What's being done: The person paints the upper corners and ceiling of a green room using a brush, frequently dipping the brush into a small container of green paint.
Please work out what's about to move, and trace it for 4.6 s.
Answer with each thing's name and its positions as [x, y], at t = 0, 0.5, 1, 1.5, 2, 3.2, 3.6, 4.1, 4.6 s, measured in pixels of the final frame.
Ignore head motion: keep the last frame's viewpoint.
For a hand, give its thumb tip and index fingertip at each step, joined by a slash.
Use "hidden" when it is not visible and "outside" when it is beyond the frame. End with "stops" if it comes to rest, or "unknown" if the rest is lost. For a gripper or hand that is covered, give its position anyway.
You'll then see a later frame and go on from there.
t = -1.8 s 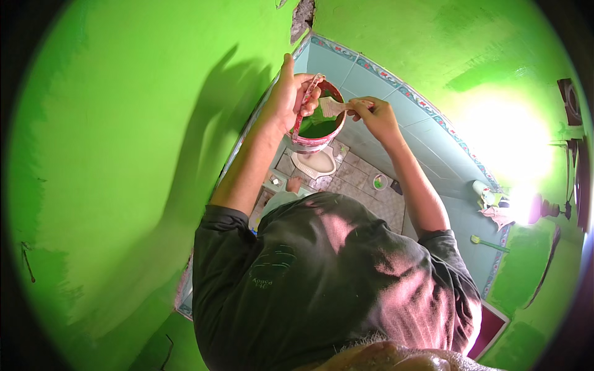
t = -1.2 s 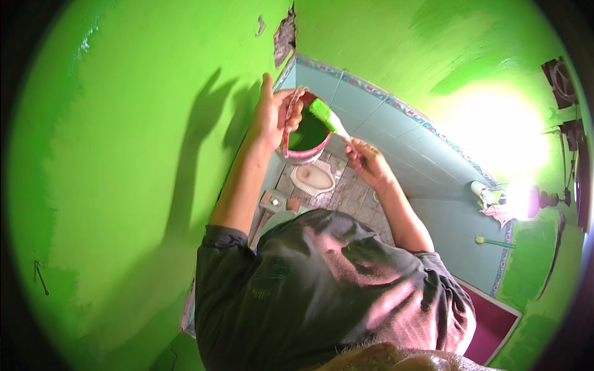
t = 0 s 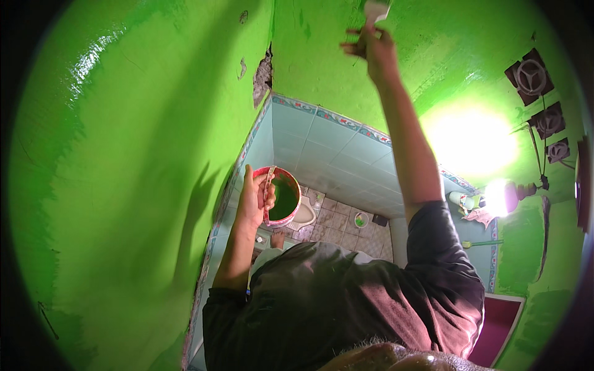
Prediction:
small red and white paint bucket: [276, 198] [276, 196] [278, 197] [280, 202] [288, 200] [297, 198] [301, 199] stops
paintbrush with pale handle: [375, 13] [341, 93] [344, 88] [347, 82] [397, 18] [397, 93] [451, 34] [394, 108] [462, 37]
left hand: [247, 167]/[274, 177] [247, 168]/[273, 179] [249, 171]/[275, 182] [253, 173]/[277, 184] [262, 171]/[284, 184] [274, 164]/[293, 179] unknown
right hand: [364, 27]/[363, 30] [335, 103]/[331, 106] outside/[366, 0] [341, 83]/[338, 86] [390, 32]/[387, 37] [395, 93]/[387, 104] [445, 50]/[436, 53] [392, 108]/[385, 115] [455, 46]/[442, 50]

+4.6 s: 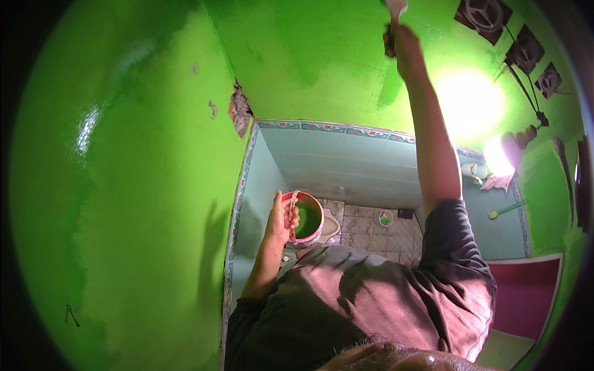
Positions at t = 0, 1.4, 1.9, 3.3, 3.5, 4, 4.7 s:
small red and white paint bucket: [303, 219] [292, 226] [300, 220] [319, 220] [321, 220] [324, 209] [324, 183]
paintbrush with pale handle: [395, 8] [290, 97] [332, 159] hidden hidden [324, 197] [350, 176]
left hand: [276, 192]/[296, 202] [262, 199]/[282, 207] [270, 187]/[290, 198] [294, 174]/[315, 189] [298, 172]/[318, 188] [300, 163]/[319, 178] [299, 136]/[324, 154]
right hand: [392, 21]/[383, 31] [289, 101]/[289, 114] [351, 167]/[348, 162] [307, 207]/[307, 205] [309, 208]/[309, 206] [334, 195]/[336, 192] [373, 180]/[365, 186]

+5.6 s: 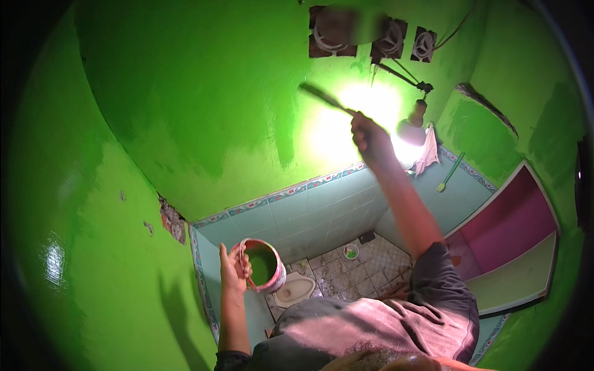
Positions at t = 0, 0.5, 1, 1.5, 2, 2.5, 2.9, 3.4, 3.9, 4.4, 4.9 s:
small red and white paint bucket: [261, 266] [264, 276] [262, 282] [262, 280] [267, 281] [263, 280] [268, 280] [265, 282] [268, 280] [266, 286] [268, 281]
paintbrush with pale handle: [336, 104] outside [393, 0] [395, 4] outside outside [406, 14] outside [403, 13] outside outside
left hand: [220, 244]/[244, 248] [222, 255]/[245, 260] [221, 265]/[244, 270] [224, 265]/[246, 270] [229, 262]/[249, 267] [229, 264]/[248, 270] [232, 262]/[251, 269] stops
right hand: [360, 118]/[348, 113] [406, 1]/[397, 3] outside outside/[403, 7] outside outside [417, 10]/[421, 18] outside [406, 7]/[412, 10] outside outside

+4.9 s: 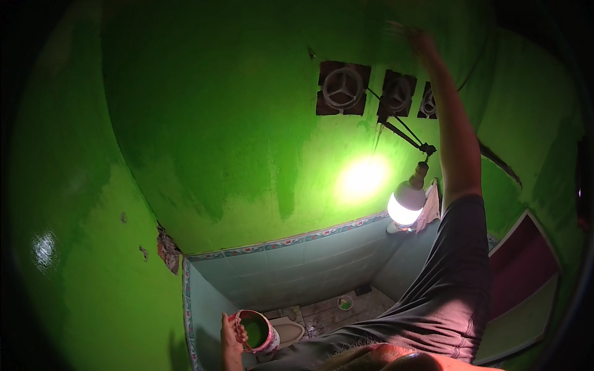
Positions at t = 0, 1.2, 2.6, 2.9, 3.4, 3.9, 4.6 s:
small red and white paint bucket: [255, 333] [256, 332] [255, 330] [256, 331] [250, 333] [248, 333] [238, 352]
paintbrush with pale handle: [397, 29] [390, 86] [383, 20] [398, 21] [374, 61] [351, 64] [189, 208]
left hand: [222, 314]/[239, 321] [223, 312]/[240, 320] [222, 310]/[239, 318] [223, 312]/[240, 319] [219, 314]/[235, 321] [219, 317]/[235, 322] [209, 339]/[226, 343]
right hand: [403, 28]/[401, 29] [400, 81]/[400, 88] [393, 23]/[392, 22] [408, 23]/[403, 25] [386, 61]/[381, 63] [361, 65]/[360, 64] [206, 204]/[203, 206]

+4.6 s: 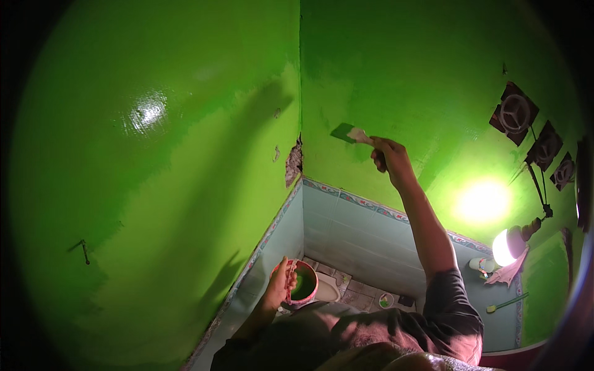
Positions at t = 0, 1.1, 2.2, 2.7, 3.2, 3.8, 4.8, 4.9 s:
small red and white paint bucket: [299, 283] [286, 278] [280, 282] [274, 283] [278, 284] stops
paintbrush with pale handle: [358, 135] outside outside outside hidden hidden hidden hidden
left hand: [284, 258]/[294, 269] [267, 255]/[279, 264] [262, 261]/[272, 270] [255, 262]/[265, 270] [256, 263]/[267, 271] [260, 260]/[271, 267] stops
right hand: [378, 141]/[371, 141] outside outside outside outside outside unknown

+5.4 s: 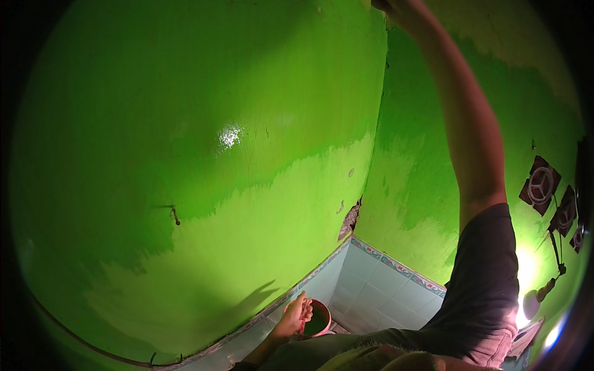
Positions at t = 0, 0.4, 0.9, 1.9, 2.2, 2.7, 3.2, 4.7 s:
small red and white paint bucket: [316, 318] [312, 319] [309, 319] [314, 317] [309, 320] [315, 320] [315, 319] [329, 302]
paintbrush with pale handle: hidden hidden [339, 6] [338, 33] [338, 41] [344, 117] [361, 277] [368, 294]
left hand: [305, 293]/[312, 302] [301, 295]/[308, 304] [298, 296]/[305, 304] [301, 294]/[308, 303] [297, 296]/[304, 305] [305, 295]/[311, 304] [305, 294]/[311, 304] [319, 276]/[324, 288]
right hand: outside outside/[360, 2] outside outside [354, 37]/[351, 40] [362, 123]/[360, 121] [369, 285]/[369, 292] [380, 306]/[378, 306]

